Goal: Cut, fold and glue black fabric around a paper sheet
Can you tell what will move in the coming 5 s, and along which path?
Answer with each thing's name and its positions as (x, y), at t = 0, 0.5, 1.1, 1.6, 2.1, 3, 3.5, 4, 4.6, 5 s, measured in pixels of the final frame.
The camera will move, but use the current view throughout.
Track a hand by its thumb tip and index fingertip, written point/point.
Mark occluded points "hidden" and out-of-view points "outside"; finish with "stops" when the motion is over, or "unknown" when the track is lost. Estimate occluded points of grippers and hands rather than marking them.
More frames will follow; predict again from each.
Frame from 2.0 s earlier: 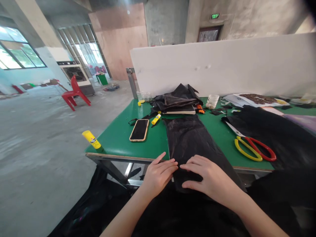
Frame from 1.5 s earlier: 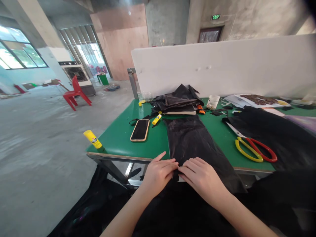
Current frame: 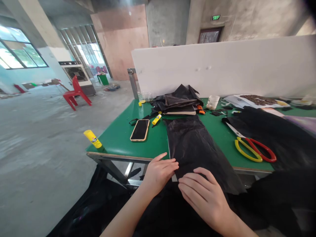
left hand: (176, 169)/(180, 169) (177, 171)/(181, 170) (176, 171)/(180, 169) (176, 169)/(180, 166) (177, 169)/(179, 166) (177, 172)/(180, 166) (175, 168)/(181, 166) (176, 174)/(183, 168) (178, 179)/(187, 173) (179, 181)/(188, 175)
right hand: (185, 188)/(178, 186) (182, 177)/(177, 176) (196, 169)/(191, 167) (176, 182)/(176, 171) (178, 170)/(179, 170) (180, 167)/(179, 170) (185, 173)/(181, 168) (198, 176)/(191, 174) (215, 175)/(206, 173) (232, 174)/(230, 180)

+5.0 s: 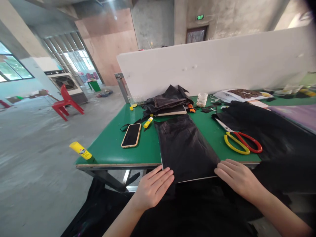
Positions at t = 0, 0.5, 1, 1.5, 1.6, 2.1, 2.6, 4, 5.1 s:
black fabric piece: (185, 148) (184, 149) (185, 148) (181, 146) (181, 146) (179, 145) (179, 142) (182, 152) (185, 144)
uncapped yellow glue stick: (148, 122) (148, 122) (148, 122) (148, 122) (148, 122) (148, 122) (148, 122) (148, 112) (202, 166)
left hand: (168, 185)/(176, 178) (166, 182)/(174, 176) (167, 184)/(175, 178) (164, 174)/(168, 157) (164, 174)/(168, 156) (164, 173)/(168, 170) (169, 165)/(171, 164) (171, 165)/(173, 163) (173, 167)/(173, 164)
right hand: (219, 171)/(218, 177) (215, 178)/(207, 170) (218, 177)/(207, 169) (168, 179)/(170, 176) (167, 177)/(170, 176) (170, 171)/(169, 175) (172, 164)/(172, 167) (147, 115)/(146, 110) (187, 166)/(187, 160)

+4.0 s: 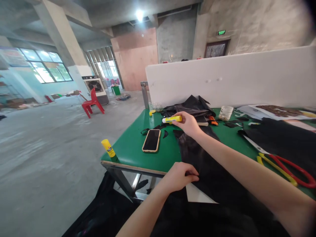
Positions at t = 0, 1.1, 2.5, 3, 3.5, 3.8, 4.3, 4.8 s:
black fabric piece: (212, 168) (216, 160) (212, 161) (212, 160) (205, 151) (211, 152) (212, 158) (212, 162)
uncapped yellow glue stick: (172, 119) (239, 189) (215, 194) (218, 194) (216, 174) (204, 181) (208, 181) (221, 196)
left hand: (200, 180)/(201, 178) (203, 183)/(201, 180) (197, 186)/(200, 185) (201, 208)/(209, 193) (202, 208)/(212, 196) (204, 207)/(216, 195) (199, 204)/(206, 192) (198, 196)/(205, 187)
right hand: (175, 123)/(174, 118) (229, 186)/(225, 178) (214, 192)/(208, 193) (222, 195)/(213, 195) (218, 158)/(217, 168) (202, 166)/(207, 175) (203, 172)/(211, 185) (211, 182)/(222, 203)

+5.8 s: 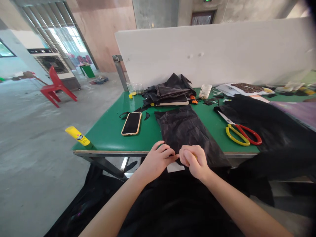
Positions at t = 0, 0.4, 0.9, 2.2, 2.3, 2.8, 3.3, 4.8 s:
uncapped yellow glue stick: (204, 159) (211, 156) (197, 160) (197, 161) (203, 164) (194, 163) (191, 158) (193, 158)
right hand: (183, 151)/(189, 166) (212, 141)/(215, 159) (194, 150)/(200, 166) (193, 149)/(197, 166) (203, 150)/(207, 167) (192, 152)/(196, 168) (187, 148)/(189, 163) (190, 148)/(195, 164)

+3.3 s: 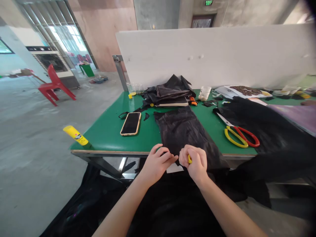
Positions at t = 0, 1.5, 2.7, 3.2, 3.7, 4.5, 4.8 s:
black fabric piece: (188, 136) (187, 135) (188, 135) (190, 137) (190, 138) (194, 142) (194, 141)
uncapped yellow glue stick: (190, 159) (192, 159) (187, 155) (256, 132) (249, 136) (226, 128) (218, 125)
right hand: (186, 149)/(188, 164) (189, 149)/(193, 165) (185, 145)/(188, 160) (259, 119)/(257, 109) (256, 125)/(249, 127) unknown

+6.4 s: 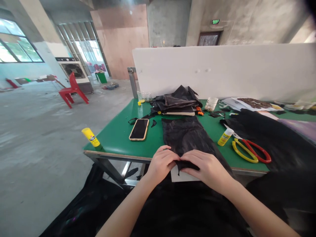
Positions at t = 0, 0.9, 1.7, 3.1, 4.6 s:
black fabric piece: (192, 141) (192, 142) (192, 145) (193, 149) (193, 149)
left hand: (176, 159)/(180, 161) (179, 162)/(181, 156) (174, 169)/(178, 164) (172, 180)/(178, 182) (173, 178)/(177, 181)
right hand: (184, 170)/(181, 161) (186, 162)/(183, 161) (190, 173)/(186, 168) (217, 173)/(210, 171) (220, 178)/(207, 175)

